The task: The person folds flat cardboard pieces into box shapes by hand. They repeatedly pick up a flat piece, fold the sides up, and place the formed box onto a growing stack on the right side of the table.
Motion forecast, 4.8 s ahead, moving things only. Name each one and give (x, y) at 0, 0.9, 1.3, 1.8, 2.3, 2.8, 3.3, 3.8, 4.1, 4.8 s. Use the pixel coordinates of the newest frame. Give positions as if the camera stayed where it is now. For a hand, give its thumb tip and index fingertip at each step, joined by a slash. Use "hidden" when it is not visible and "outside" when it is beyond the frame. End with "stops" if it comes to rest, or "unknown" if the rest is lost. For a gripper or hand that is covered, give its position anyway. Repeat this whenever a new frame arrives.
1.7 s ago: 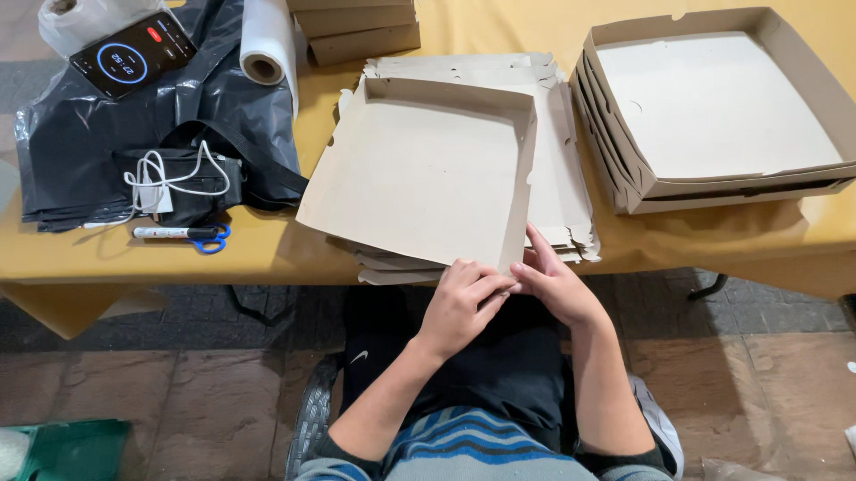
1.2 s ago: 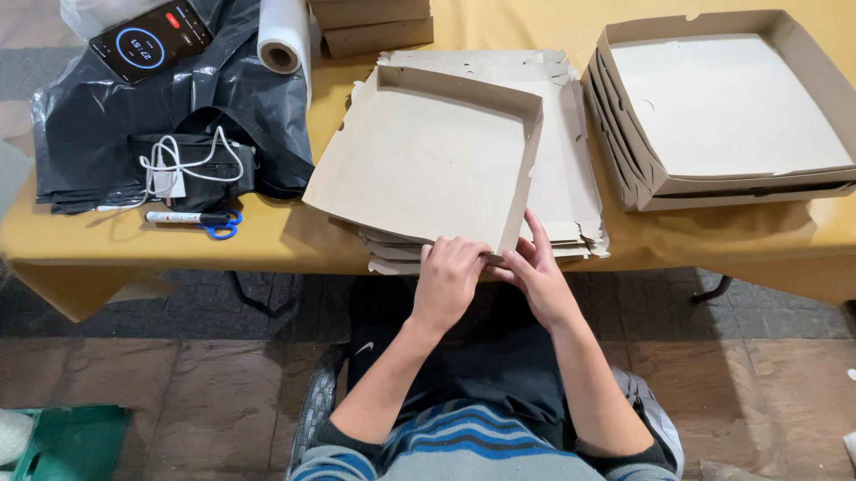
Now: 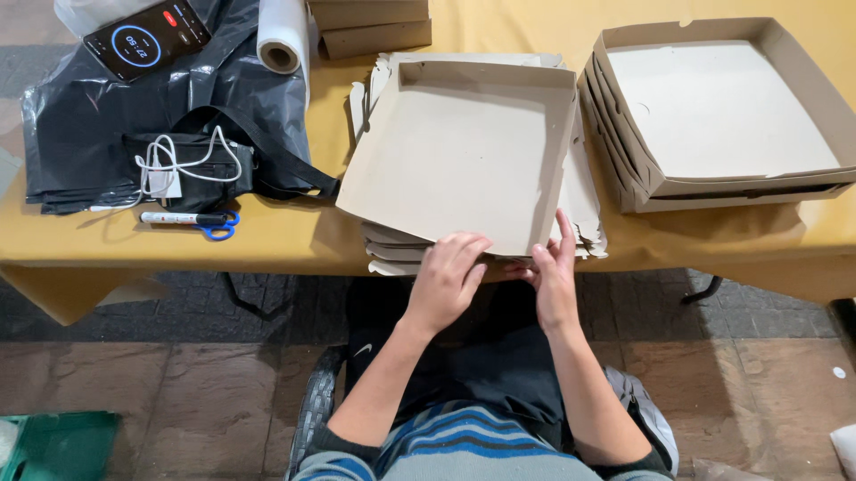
brown cardboard box tray: (464, 158) (475, 159) (535, 132) (748, 90) (776, 103) (778, 103) (744, 103) stops
brown cardboard box blank: (578, 194) (578, 194) (578, 194) (578, 194) (578, 194) (578, 194) (578, 194) (578, 194) (477, 155) (472, 152)
left hand: (484, 266)/(492, 242) (382, 252)/(362, 219) (426, 240)/(412, 212) (613, 185)/(594, 152) (707, 165)/(686, 130) (713, 153)/(684, 123) (680, 176)/(666, 130) (510, 261)/(512, 236) (480, 255)/(480, 237) (485, 246)/(484, 231)
right hand: (538, 245)/(562, 211) (614, 234)/(603, 205) (678, 221)/(679, 195) outside outside outside outside (758, 185)/(750, 182) (612, 217)/(603, 206) (602, 236)/(592, 216)

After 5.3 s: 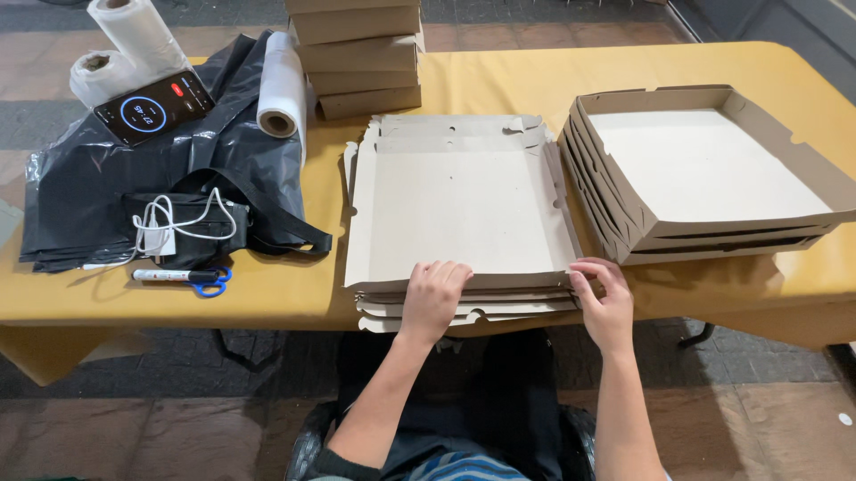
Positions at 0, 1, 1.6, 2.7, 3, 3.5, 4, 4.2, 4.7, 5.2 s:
brown cardboard box blank: (459, 207) (453, 221) (432, 231) (410, 239) (412, 239) (419, 233) (471, 232) (478, 235) (479, 234) (450, 231)
left hand: (473, 276)/(466, 276) (483, 313)/(466, 292) (476, 318)/(464, 300) (455, 327)/(440, 320) (458, 324)/(444, 318) (440, 330)/(431, 322) (384, 340)/(372, 337) (394, 341)/(388, 343) (452, 366)/(455, 359) (491, 345)/(490, 334)
right hand: (572, 275)/(572, 266) (552, 288)/(557, 279) (543, 295)/(537, 288) (531, 288)/(538, 276) (523, 291)/(537, 294) (543, 283)/(551, 282) (604, 273)/(608, 274) (612, 271)/(614, 274) (570, 279)/(614, 247) (527, 302)/(550, 252)

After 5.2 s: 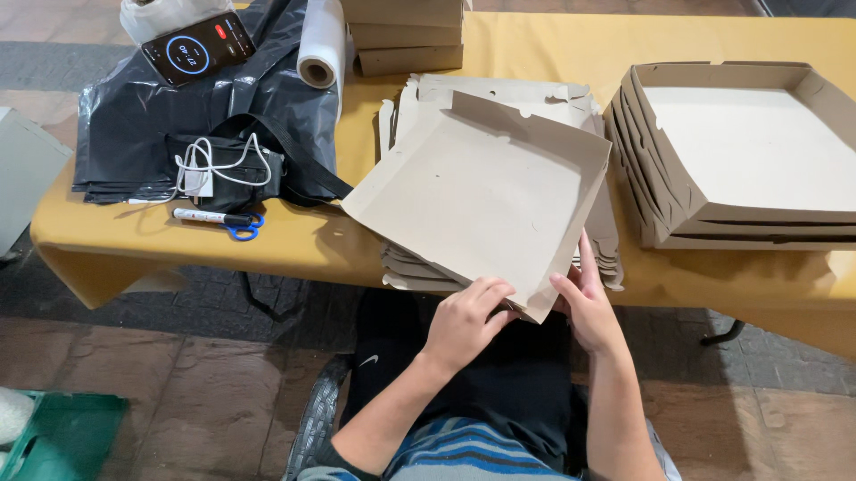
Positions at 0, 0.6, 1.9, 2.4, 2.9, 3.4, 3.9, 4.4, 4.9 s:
brown cardboard box blank: (481, 198) (461, 181) (497, 186) (514, 208) (496, 211) (466, 191) (465, 182) stops
left hand: (513, 312)/(514, 301) (500, 291)/(509, 277) (468, 287)/(465, 274) (423, 300)/(412, 300) (468, 328)/(469, 320) (487, 299)/(491, 293) (489, 291)/(499, 278) (484, 293)/(498, 276) (479, 292)/(504, 277)
right hand: (554, 274)/(584, 226) (510, 296)/(554, 228) (629, 260)/(629, 243) (667, 258)/(658, 262) (598, 252)/(620, 238) (524, 277)/(561, 230) (501, 298)/(547, 233) (499, 289)/(555, 237) (508, 279)/(554, 240)

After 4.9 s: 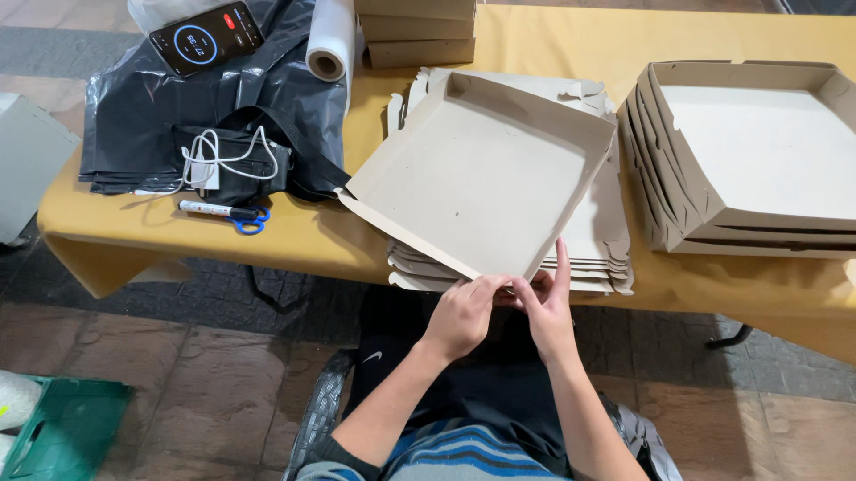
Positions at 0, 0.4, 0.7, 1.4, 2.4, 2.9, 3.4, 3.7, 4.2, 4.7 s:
brown cardboard box blank: (481, 178) (481, 191) (503, 200) (520, 211) (503, 175) (504, 174) (506, 167) (513, 159) (530, 168) (519, 171)
left hand: (488, 293)/(514, 279) (481, 289)/(487, 271) (437, 291)/(433, 286) (492, 332)/(496, 331) (521, 281)/(527, 277) (519, 276)/(528, 268) (521, 273)/(527, 268) (514, 278)/(532, 264) (507, 283)/(535, 255) (448, 256)/(447, 233)
right hand: (518, 281)/(565, 242) (570, 269)/(584, 240) (630, 262)/(624, 246) (631, 258)/(662, 233) (538, 289)/(584, 233) (541, 287)/(582, 235) (538, 287)/(583, 233) (529, 286)/(585, 237) (539, 278)/(595, 242) (598, 274)/(629, 239)

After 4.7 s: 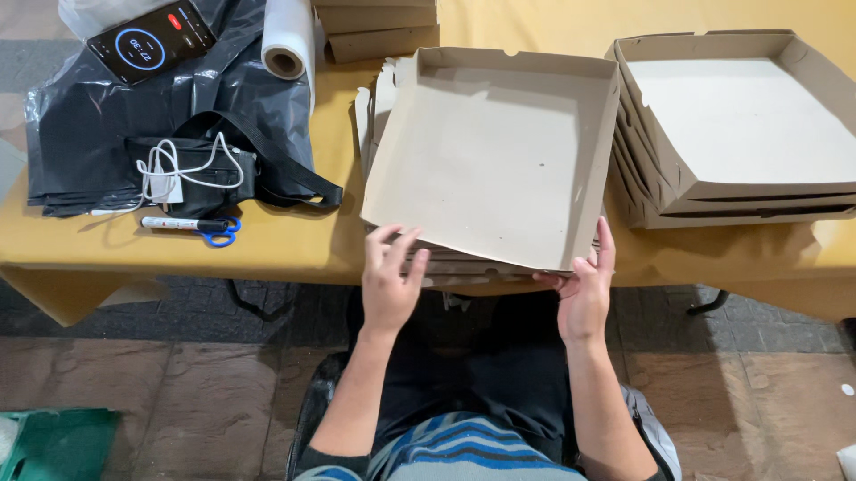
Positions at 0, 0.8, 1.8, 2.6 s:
brown cardboard box blank: (492, 160) (563, 146) (796, 82) (794, 77)
left hand: (427, 253)/(424, 230) (461, 253)/(430, 184) (733, 120)/(686, 78) (737, 111)/(692, 76)
right hand: (578, 259)/(606, 221) (745, 251)/(735, 227) outside outside

